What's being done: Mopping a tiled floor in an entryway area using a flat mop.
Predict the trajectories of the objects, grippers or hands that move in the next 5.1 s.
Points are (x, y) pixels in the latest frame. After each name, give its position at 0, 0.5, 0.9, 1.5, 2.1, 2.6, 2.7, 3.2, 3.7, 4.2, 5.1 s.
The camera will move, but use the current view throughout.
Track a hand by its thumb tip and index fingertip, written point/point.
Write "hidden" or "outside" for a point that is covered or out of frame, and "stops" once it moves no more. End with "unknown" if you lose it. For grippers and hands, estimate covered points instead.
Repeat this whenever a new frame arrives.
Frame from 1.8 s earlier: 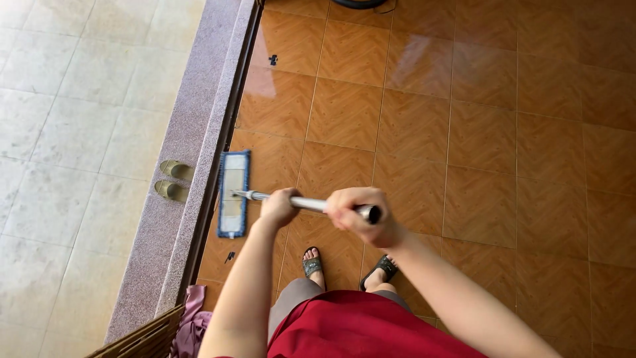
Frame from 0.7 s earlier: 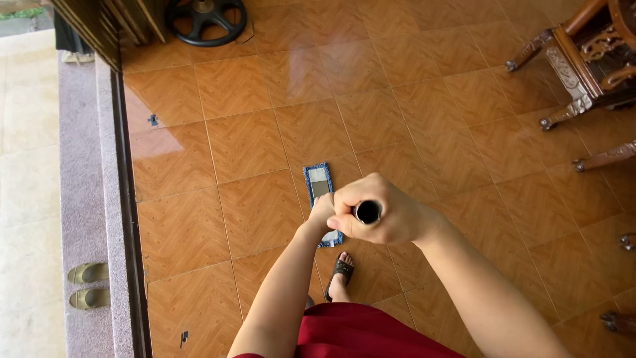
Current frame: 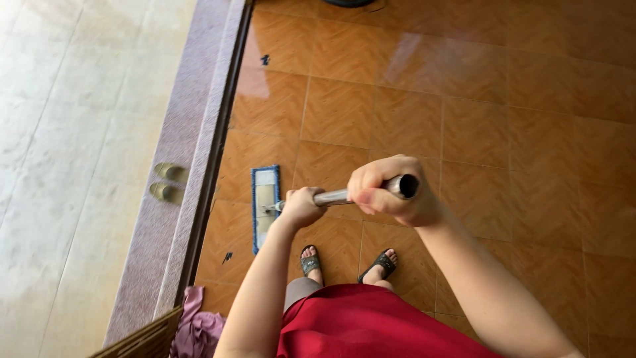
blue flat mop with metal handle: (268, 208) (188, 206) (284, 218) (384, 259) (176, 327) outside outside outside outside outside outside
pink cloth: (197, 328) (197, 328) (197, 328) (197, 328) (197, 328) (197, 328) (197, 328) (197, 328) outside outside outside
left hand: (327, 206)/(327, 201) (258, 212)/(259, 201) (345, 206)/(345, 193) (417, 253)/(405, 247) (257, 273)/(260, 264) (229, 287)/(226, 275) (226, 287)/(226, 281) outside outside outside outside
right hand: (358, 195)/(381, 205) (266, 215)/(272, 220) (394, 190)/(403, 208) (446, 343)/(481, 339) (244, 349)/(266, 343) outside outside outside outside outside outside

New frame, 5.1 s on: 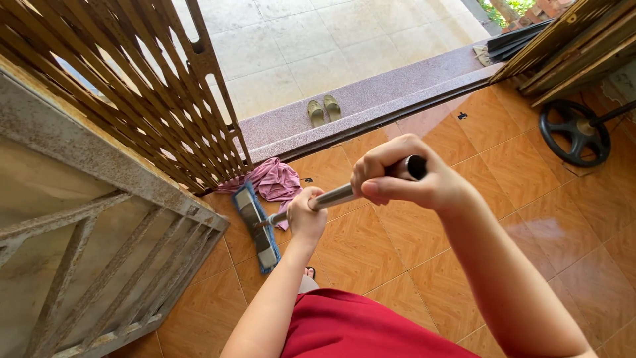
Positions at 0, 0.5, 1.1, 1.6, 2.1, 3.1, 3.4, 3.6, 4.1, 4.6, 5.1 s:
blue flat mop with metal handle: (259, 226) (271, 182) (295, 198) (220, 225) (291, 198) (202, 222) (189, 242) (208, 243) (342, 175) (307, 193) (221, 236)
pink cloth: (273, 181) (269, 155) (258, 157) stops
left hand: (320, 199)/(321, 194) (322, 185)/(328, 177) (355, 202)/(359, 196) (288, 218)/(288, 208) (358, 202)/(364, 193) (284, 213)/(282, 215) (271, 218)/(265, 229) (293, 224)/(293, 222) (396, 200)/(401, 186) (374, 209)/(364, 208) (294, 218)/(283, 228)
right hand: (366, 192)/(392, 194) (325, 182)/(348, 190) (380, 175)/(393, 191) (310, 206)/(325, 210) (438, 168)/(437, 188) (309, 178)/(313, 190) (285, 206)/(293, 215) (332, 204)/(341, 216) (459, 203)/(460, 214) (455, 192)/(456, 199) (333, 207)/(336, 209)

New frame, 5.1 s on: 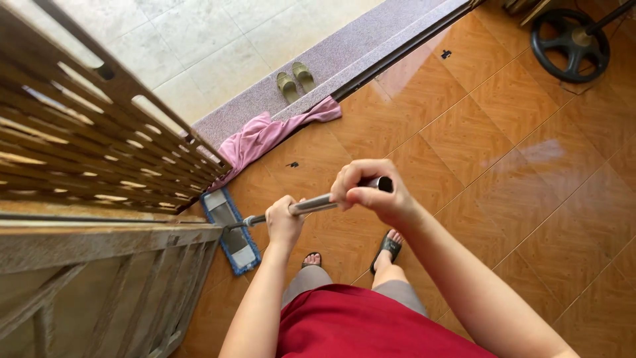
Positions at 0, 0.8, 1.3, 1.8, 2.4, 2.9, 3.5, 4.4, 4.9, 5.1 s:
blue flat mop with metal handle: (232, 228) (375, 105) (323, 147) (203, 230) (280, 176) (360, 123) (206, 247) (286, 223) (396, 179) (355, 208)
left hand: (304, 197)/(294, 208) (414, 125)/(418, 119) (389, 144)/(390, 145) (280, 204)/(281, 196) (346, 167)/(352, 155) (398, 147)/(397, 141) (286, 204)/(283, 204) (348, 208)/(351, 196) (413, 198)/(411, 192) (401, 209)/(397, 200)
right hand: (351, 194)/(354, 195) (496, 92)/(500, 110) (487, 105)/(488, 111) (319, 206)/(323, 208) (423, 140)/(423, 150) (449, 148)/(453, 149) (301, 226)/(309, 222) (434, 258)/(434, 264) (470, 254)/(482, 254) (477, 248)/(483, 254)

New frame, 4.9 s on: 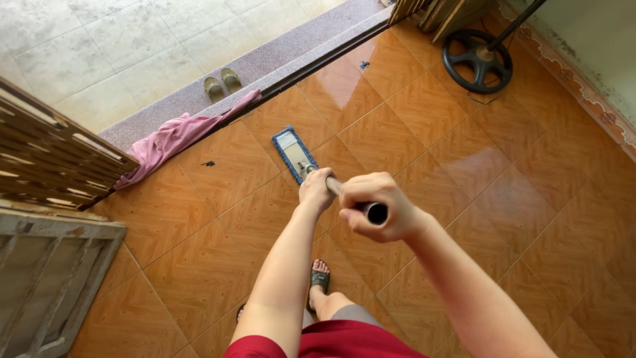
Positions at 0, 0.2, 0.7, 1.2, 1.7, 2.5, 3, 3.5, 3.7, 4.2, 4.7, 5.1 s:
blue flat mop with metal handle: (300, 164) (261, 195) (71, 335) (95, 318) (275, 210) (175, 301) outside outside (164, 347) (261, 277) outside outside
left hand: (335, 184)/(334, 179) (323, 195)/(319, 188) (185, 269)/(188, 266) (203, 263)/(206, 256) (333, 209)/(338, 198) (285, 249)/(281, 248) (149, 346)/(144, 350) (202, 322)/(204, 314) (266, 286)/(269, 275) (330, 262)/(327, 259) (197, 328)/(198, 329) outside
right hand: (346, 215)/(356, 214) (341, 206)/(350, 211) (147, 315)/(163, 315) (164, 311)/(177, 322) (356, 234)/(356, 246) (305, 264)/(318, 265) outside outside outside (362, 346)/(372, 350) outside outside

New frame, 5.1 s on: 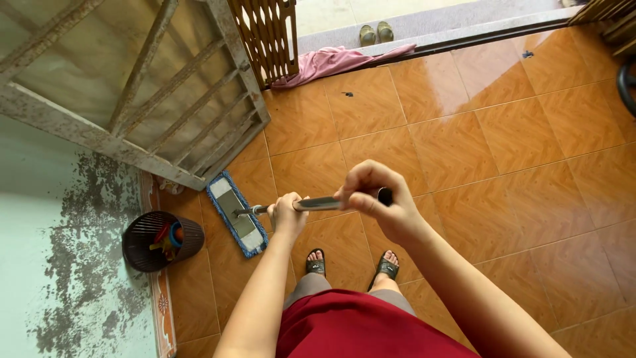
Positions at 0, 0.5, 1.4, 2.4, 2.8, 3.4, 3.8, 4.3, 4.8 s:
blue flat mop with metal handle: (237, 213) (321, 141) (262, 220) (348, 124) (279, 190) (233, 222) (345, 167) (490, 140) (386, 146)
left hand: (309, 197)/(301, 206) (363, 150)/(360, 152) (325, 184)/(321, 191) (389, 146)/(386, 145) (352, 165)/(344, 167) (302, 192)/(297, 200) (397, 176)/(392, 177) (504, 182)/(497, 176) (442, 174)/(434, 171)
right hand: (349, 201)/(345, 192) (400, 167)/(407, 175) (400, 149)/(401, 154) (455, 152)/(455, 150) (432, 114)/(425, 125) (344, 151)/(337, 157) (534, 143)/(511, 144) outside (587, 137)/(568, 135)

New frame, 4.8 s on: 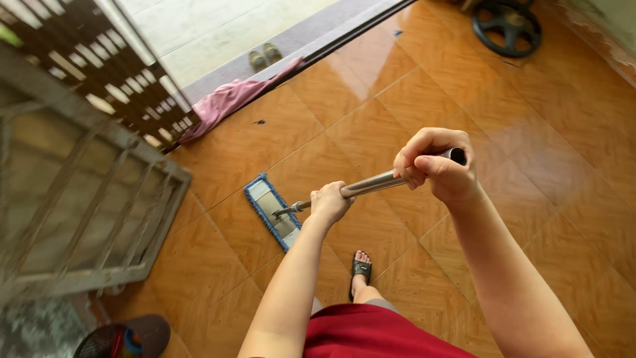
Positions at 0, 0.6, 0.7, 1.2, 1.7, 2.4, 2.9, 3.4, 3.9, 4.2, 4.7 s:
blue flat mop with metal handle: (276, 214) (160, 305) (163, 303) (320, 204) (389, 130) (191, 174) (264, 88) (334, 41) (246, 111) (204, 207) (180, 331)
left hand: (356, 199)/(349, 197) (251, 261)/(231, 246) (255, 262)/(240, 246) (378, 200)/(378, 192) (416, 159)/(406, 157) (259, 187)/(252, 190) (331, 108)/(329, 109) (364, 94)/(367, 88) (319, 112)/(314, 116) (270, 163)/(266, 169) (224, 248)/(223, 255)
right hand: (420, 164)/(408, 164) (248, 264)/(237, 269) (261, 263)/(247, 270) (466, 193)/(454, 199) (468, 178)/(462, 178) (298, 183)/(288, 185) (368, 58)/(361, 63) (383, 76)/(378, 75) (357, 39)/(347, 40) (277, 97)/(270, 103) (204, 242)/(198, 250)

